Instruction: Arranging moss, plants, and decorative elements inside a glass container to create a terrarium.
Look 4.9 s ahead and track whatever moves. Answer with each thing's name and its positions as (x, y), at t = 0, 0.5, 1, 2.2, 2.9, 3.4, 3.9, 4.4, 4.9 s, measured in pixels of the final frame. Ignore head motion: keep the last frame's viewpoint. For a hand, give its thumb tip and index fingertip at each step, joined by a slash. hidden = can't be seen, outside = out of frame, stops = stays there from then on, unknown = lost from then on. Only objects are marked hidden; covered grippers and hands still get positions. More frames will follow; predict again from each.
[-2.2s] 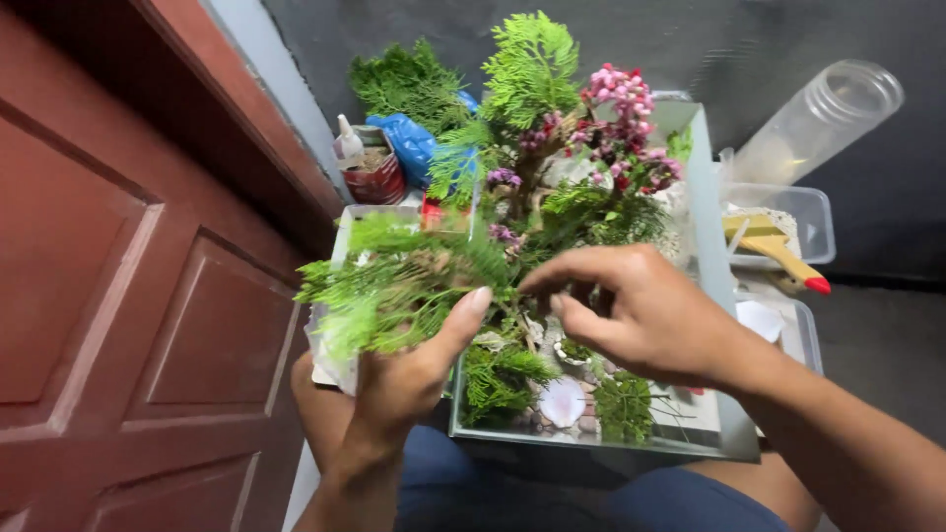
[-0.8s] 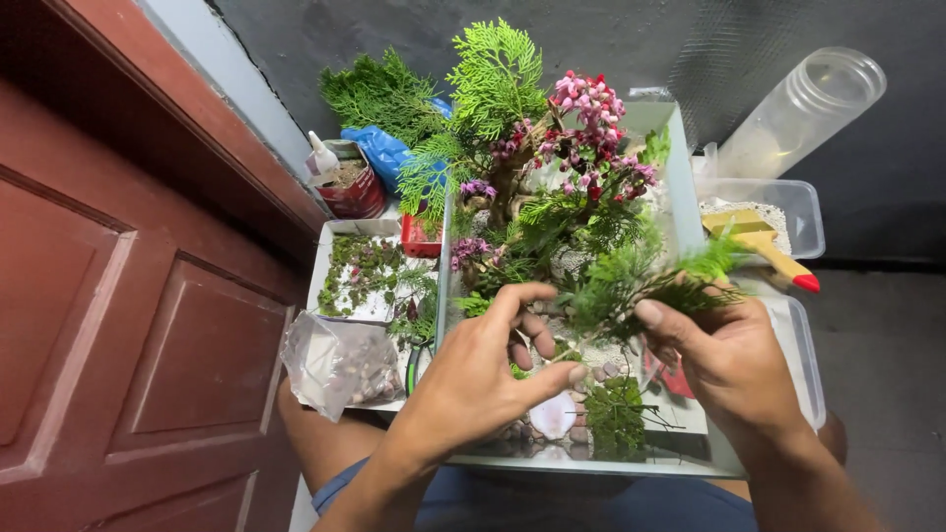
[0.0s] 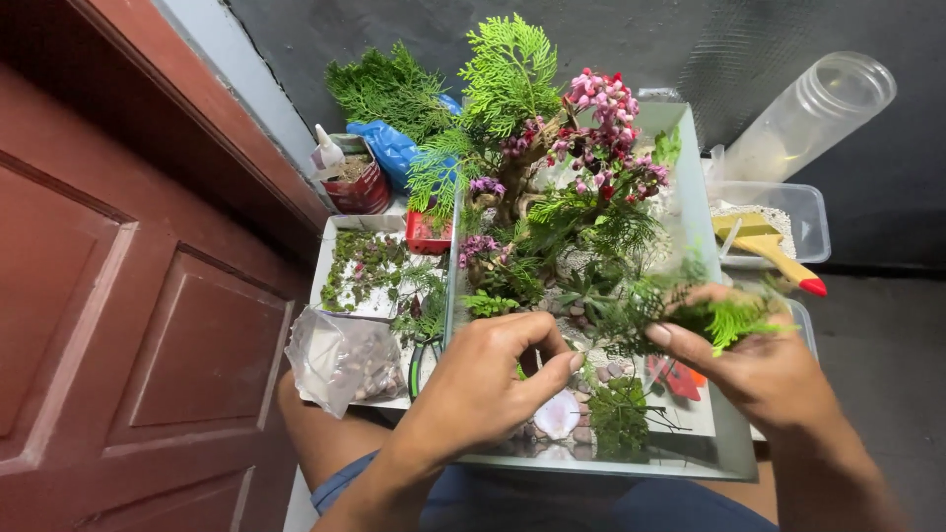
bunch of green cypress sprigs: (683, 310) (845, 64) (637, 68) (655, 102) (670, 78) (684, 66) (696, 64) (671, 75) (679, 77)
left hand: (574, 361)/(555, 372) (597, 368)/(578, 344) (592, 367)/(577, 345) (598, 363)/(579, 342) (593, 368)/(576, 347) (589, 374)/(578, 347) (593, 367)/(585, 343) (599, 368)/(583, 342) (596, 369)/(578, 348)
right hand: (658, 335)/(680, 314) (842, 79)/(826, 88) (660, 110)/(623, 91) (646, 106)/(685, 92) (635, 95)/(652, 86) (654, 87)/(670, 76) (662, 79)/(679, 76) (638, 85)/(653, 83) (644, 90)/(661, 83)

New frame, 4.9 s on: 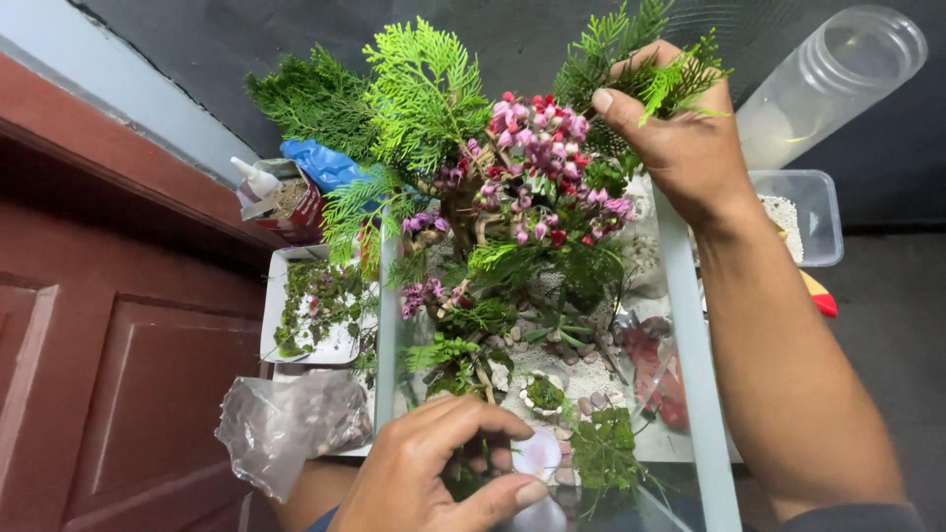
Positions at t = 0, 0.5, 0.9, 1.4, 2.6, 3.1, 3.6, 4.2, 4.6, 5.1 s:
bunch of green cypress sprigs: (639, 77) (603, 99) (606, 98) (600, 91) (614, 110) hidden hidden (556, 141) (553, 145) hidden
left hand: (538, 485)/(524, 441) (538, 470)/(529, 435) (540, 488)/(525, 441) (539, 492)/(525, 444) (520, 513)/(520, 453) stops
right hand: (596, 96)/(618, 86) (614, 110)/(586, 102) (588, 115)/(582, 102) (633, 141)/(584, 106) (601, 148)/(558, 116) (580, 140)/(576, 150) (556, 158)/(529, 143) (552, 170)/(526, 150) (551, 173)/(521, 167) (536, 191)/(510, 179)

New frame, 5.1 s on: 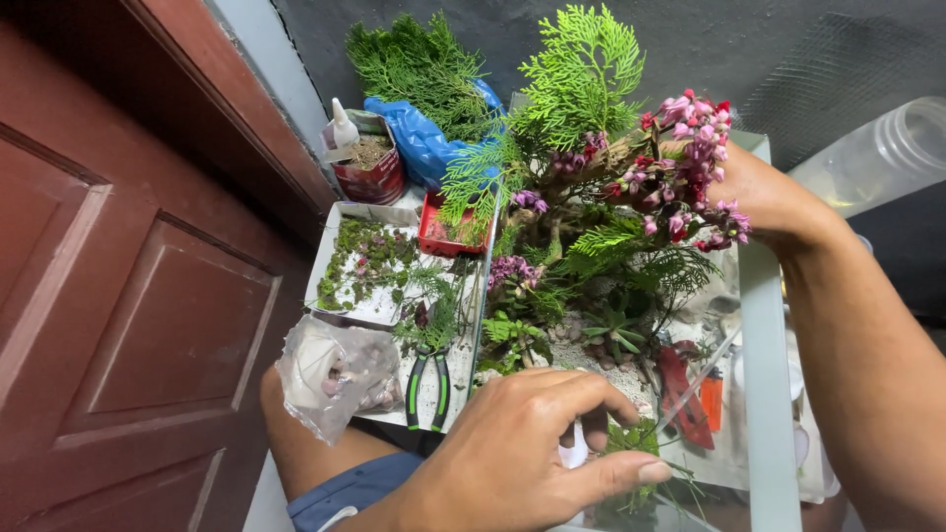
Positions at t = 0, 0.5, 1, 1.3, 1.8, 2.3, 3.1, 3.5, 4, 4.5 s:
right hand: (648, 190)/(620, 175) (650, 207)/(623, 182) (644, 202)/(611, 166) (644, 195)/(616, 180) (642, 201)/(610, 173) (650, 205)/(615, 180) (676, 196)/(651, 188) (703, 192)/(666, 175) (725, 191)/(702, 192) (778, 143)/(766, 117)

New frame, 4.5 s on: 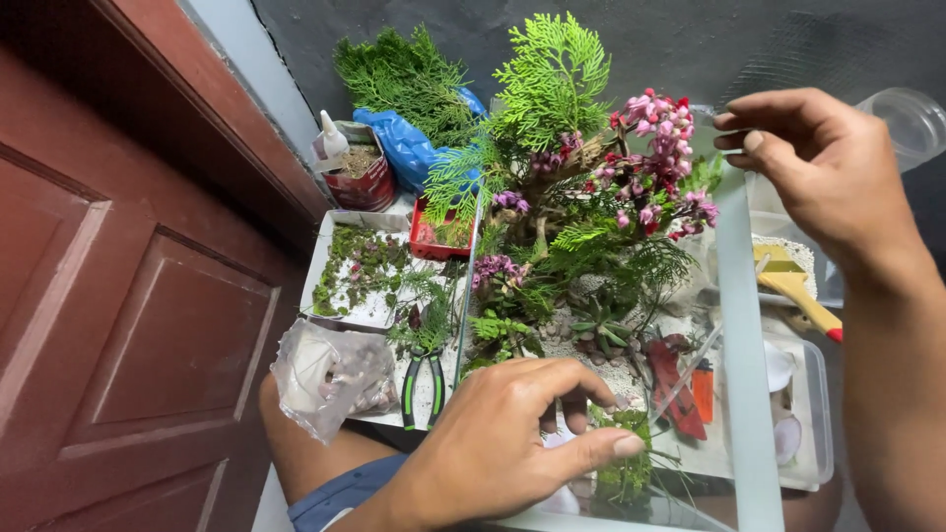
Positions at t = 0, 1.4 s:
left hand: (635, 447)/(611, 408) (600, 405)/(595, 398)
right hand: (745, 137)/(734, 112) (611, 467)/(595, 410)

